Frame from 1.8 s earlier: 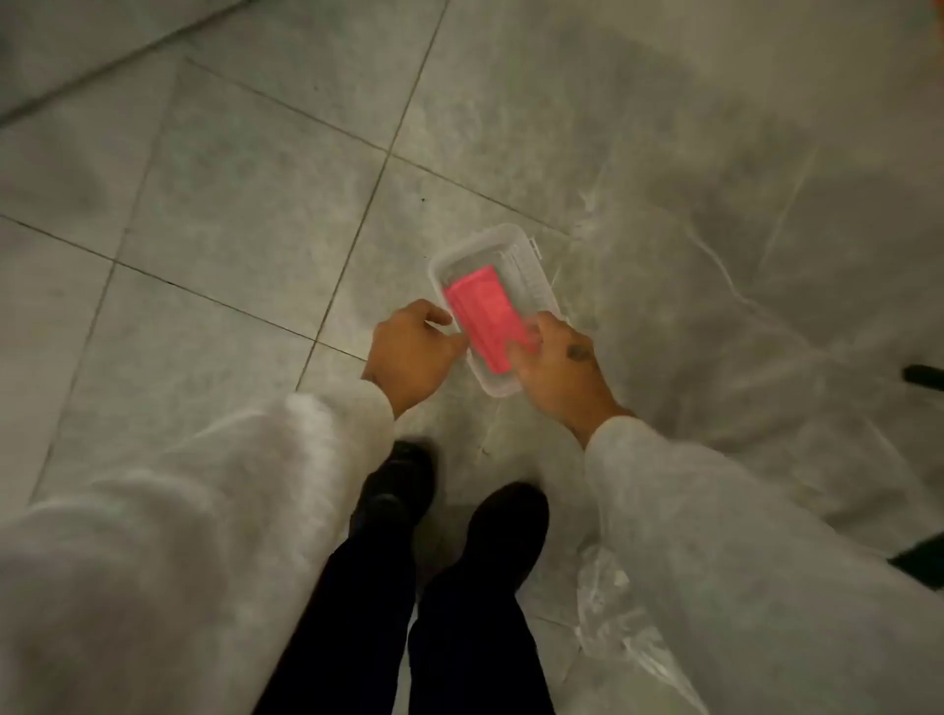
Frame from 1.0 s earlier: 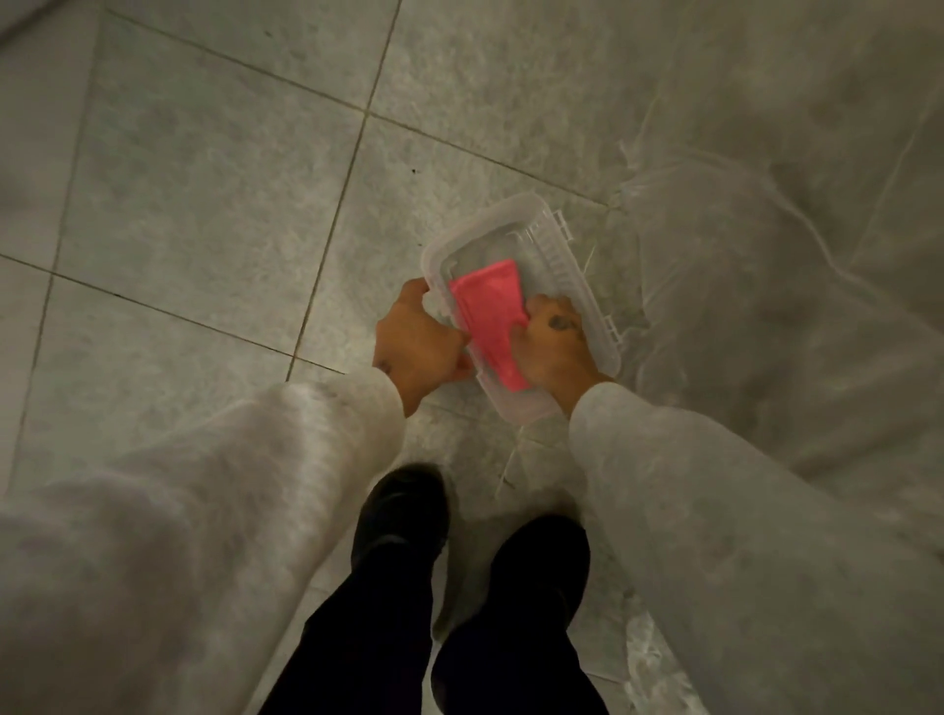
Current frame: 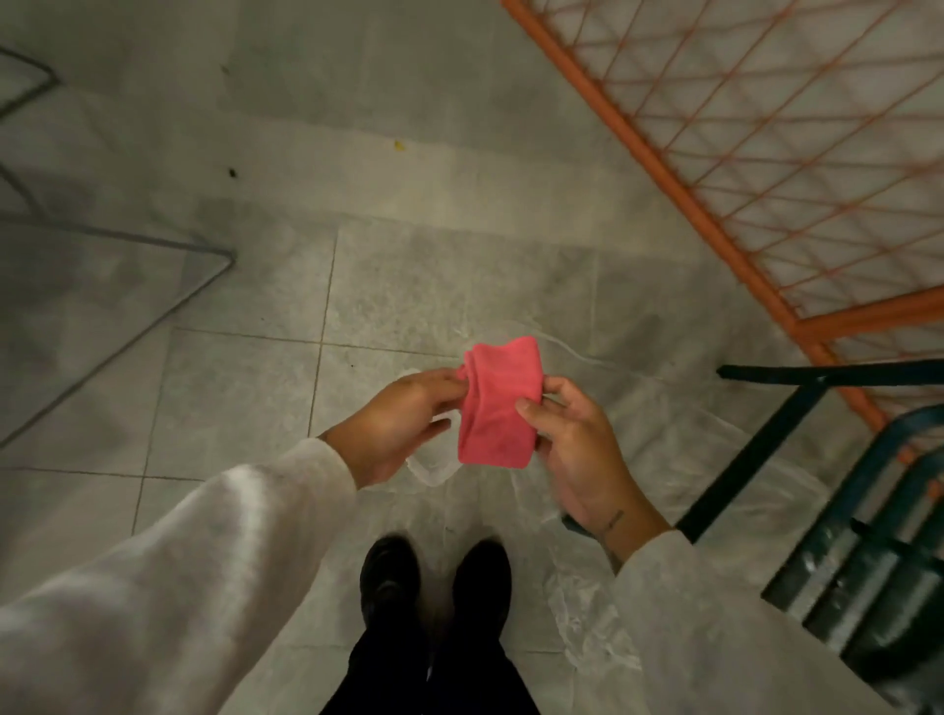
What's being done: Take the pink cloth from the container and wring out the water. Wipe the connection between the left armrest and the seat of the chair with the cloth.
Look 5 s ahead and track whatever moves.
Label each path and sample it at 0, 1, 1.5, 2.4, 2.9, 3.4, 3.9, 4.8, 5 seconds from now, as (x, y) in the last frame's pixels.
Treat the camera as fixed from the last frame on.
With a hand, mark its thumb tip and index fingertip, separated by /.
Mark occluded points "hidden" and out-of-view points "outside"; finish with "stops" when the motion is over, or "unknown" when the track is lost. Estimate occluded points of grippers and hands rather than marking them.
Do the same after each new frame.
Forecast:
pink cloth: (499, 402) hidden hidden hidden hidden hidden hidden outside outside

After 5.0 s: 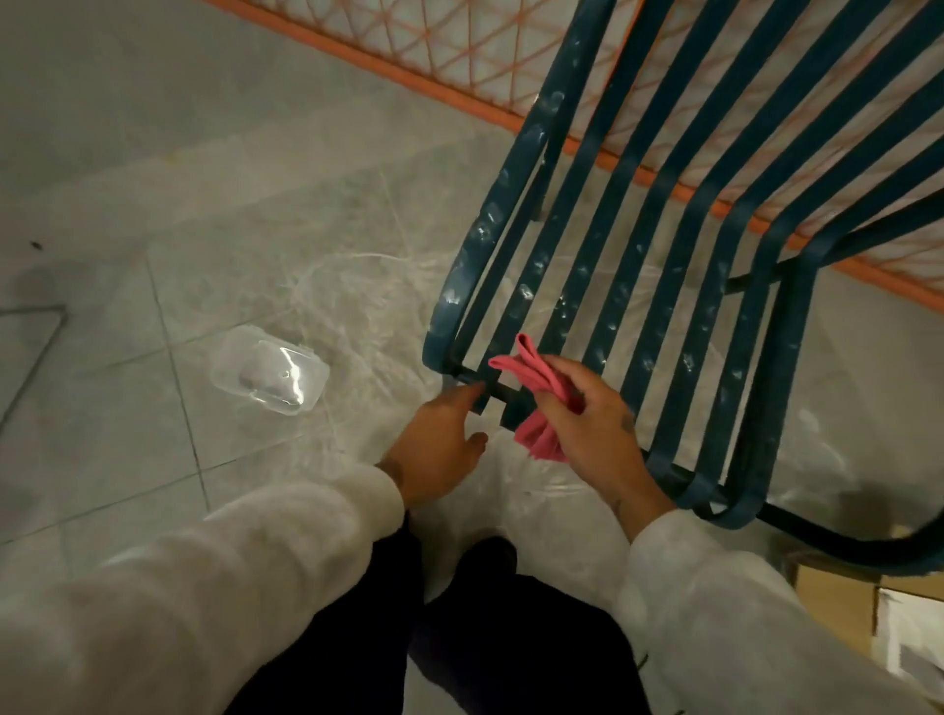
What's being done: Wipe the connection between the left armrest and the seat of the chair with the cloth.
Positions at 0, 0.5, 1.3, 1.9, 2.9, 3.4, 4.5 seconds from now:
pink cloth: (537, 395) (498, 356) (509, 334) (511, 294) (513, 298) (508, 304) (513, 291)
left hand: (488, 427)/(482, 375) (485, 374)/(493, 369) (500, 370)/(510, 357) (496, 351)/(504, 327) (497, 326)/(511, 320) (505, 317)/(519, 325) (508, 308)/(523, 311)
right hand: (540, 389)/(540, 355) (513, 385)/(490, 362) (537, 356)/(503, 338) (538, 316)/(503, 298) (539, 313)/(506, 297) (531, 324)/(502, 305) (530, 314)/(502, 288)

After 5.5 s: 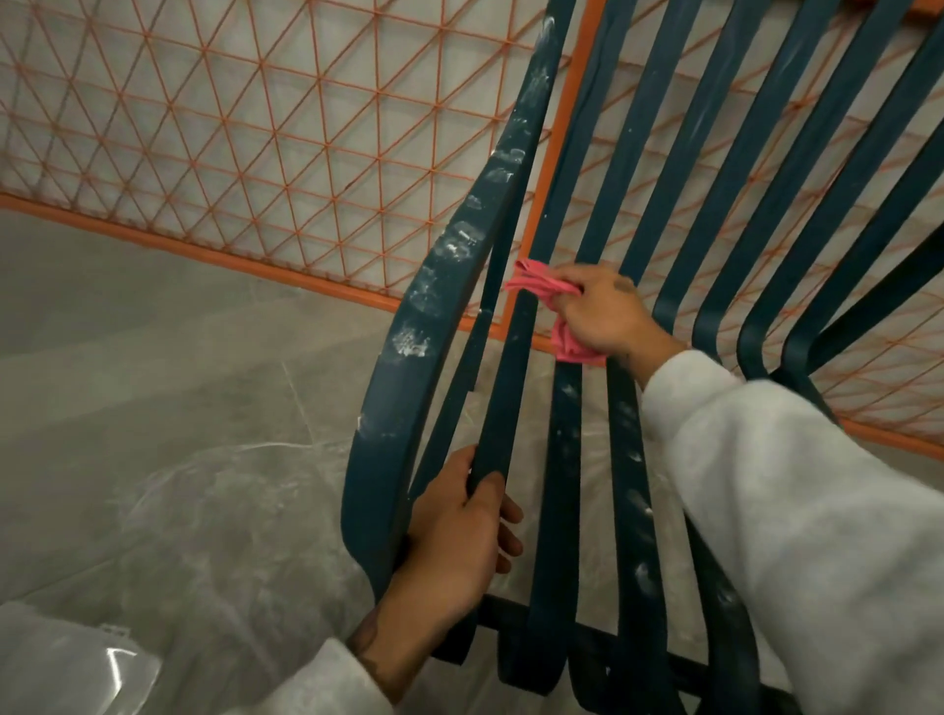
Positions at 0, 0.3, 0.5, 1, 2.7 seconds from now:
pink cloth: (552, 299) (521, 313) (522, 351) (518, 340) (165, 10)
left hand: (495, 470)/(509, 454) (494, 469)/(500, 448) (492, 471)/(500, 442) (493, 473)/(501, 444) outside
right hand: (554, 287)/(532, 278) (542, 329)/(515, 308) (543, 352)/(507, 340) (543, 345)/(506, 329) (604, 297)/(597, 230)

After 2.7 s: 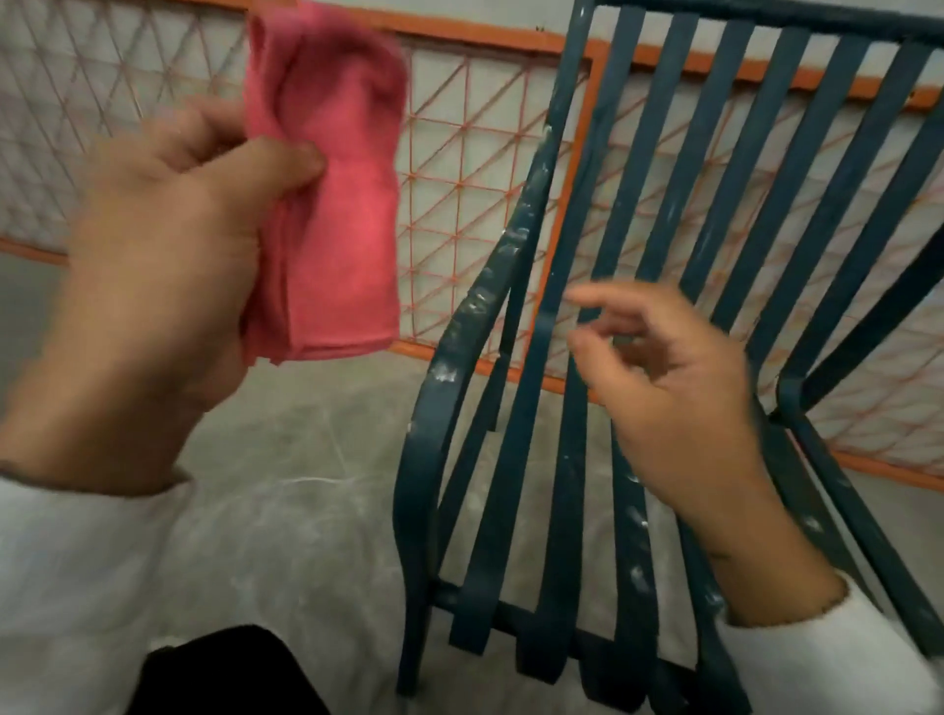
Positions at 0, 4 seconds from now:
pink cloth: (325, 192) (512, 374)
left hand: (324, 145)/(328, 162) (512, 371)/(516, 368)
right hand: (576, 334)/(569, 290) (497, 416)/(526, 381)

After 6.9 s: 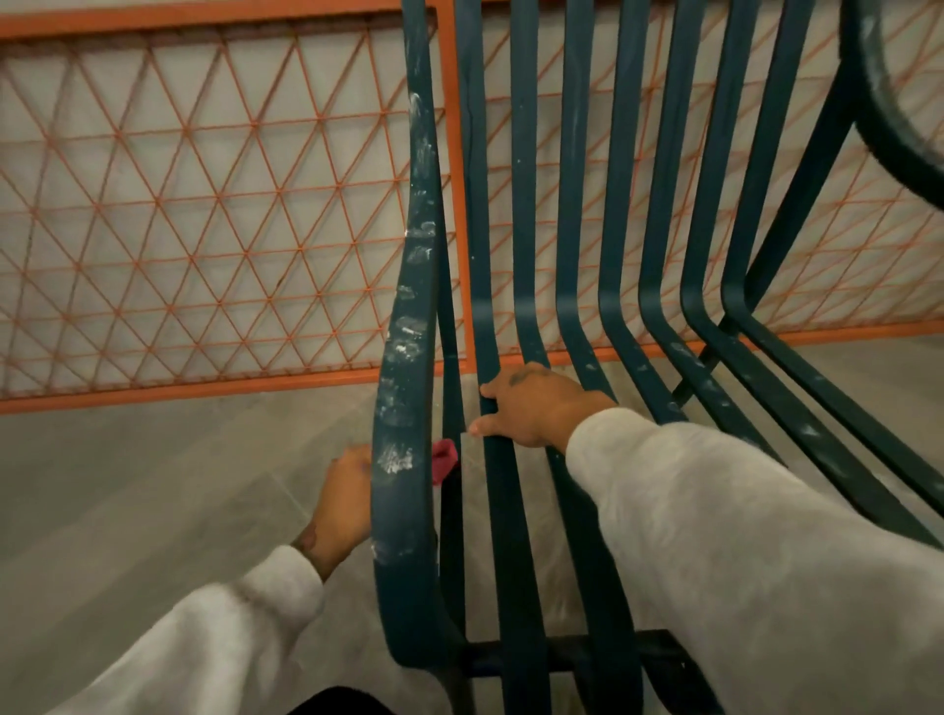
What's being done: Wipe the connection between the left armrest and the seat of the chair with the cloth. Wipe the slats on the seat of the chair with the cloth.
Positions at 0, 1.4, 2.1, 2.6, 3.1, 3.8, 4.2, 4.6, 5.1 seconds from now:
pink cloth: (440, 461) (683, 127) (591, 468) (575, 433) (580, 450) (575, 436) (544, 400) (502, 395) (562, 334)
left hand: (410, 462)/(415, 468) (699, 30)/(703, 10) (633, 532)/(514, 455) (633, 528)/(501, 450) (616, 508)/(484, 433) (623, 502)/(484, 439) (621, 483)/(491, 443) (614, 478)/(476, 436) (615, 472)/(491, 442)
right hand: (468, 428)/(490, 385) (660, 59)/outside (601, 479)/(593, 468) (571, 422)/(555, 442) (579, 441)/(548, 439) (580, 430)/(545, 433) (533, 391)/(504, 381) (517, 398)/(477, 393) (567, 313)/(533, 312)

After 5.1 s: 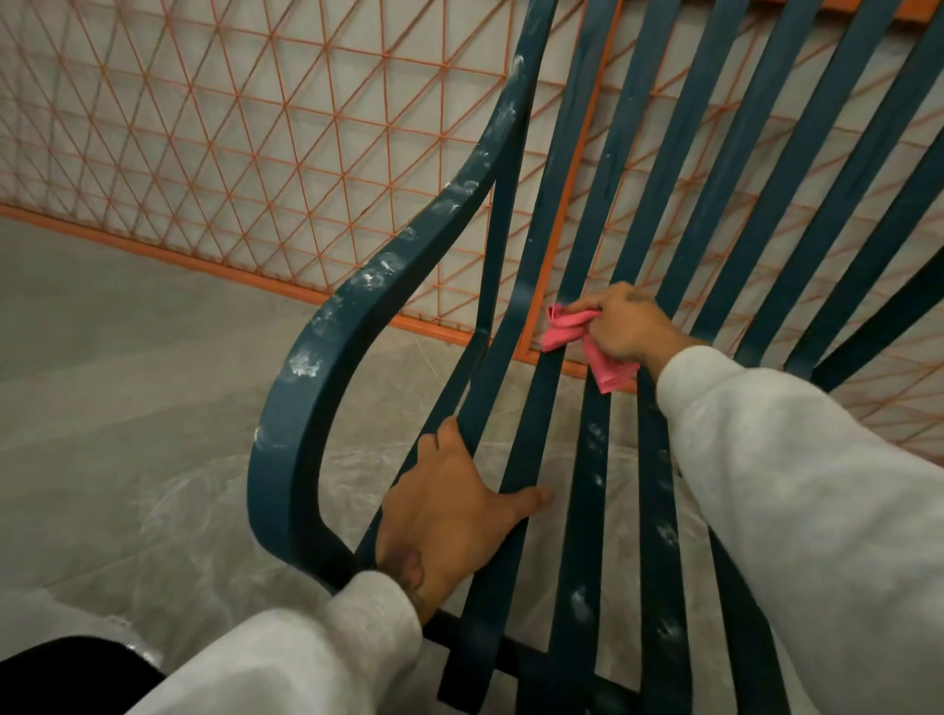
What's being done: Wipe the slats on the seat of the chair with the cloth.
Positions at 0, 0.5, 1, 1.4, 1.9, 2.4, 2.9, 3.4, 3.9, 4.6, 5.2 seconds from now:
pink cloth: (584, 342) (572, 397) (583, 417) (572, 420) (564, 451) (563, 452) (563, 477) (565, 478) (525, 616) outside (566, 549)
left hand: (557, 485)/(460, 412) (559, 484)/(456, 403) (555, 485)/(454, 402) (555, 486)/(455, 405) (555, 486)/(456, 407) (553, 488)/(452, 405) (551, 488)/(451, 404) (535, 452)/(456, 414) (503, 430)/(477, 427) (532, 512)/(548, 471) (528, 520)/(540, 472)
right hand: (596, 323)/(564, 310) (575, 376)/(534, 378) (567, 398)/(537, 396) (565, 396)/(526, 391) (568, 422)/(509, 422) (569, 423)/(509, 426) (571, 441)/(510, 453) (571, 445)/(508, 451) (552, 583)/(463, 588) outside (588, 566)/(574, 530)

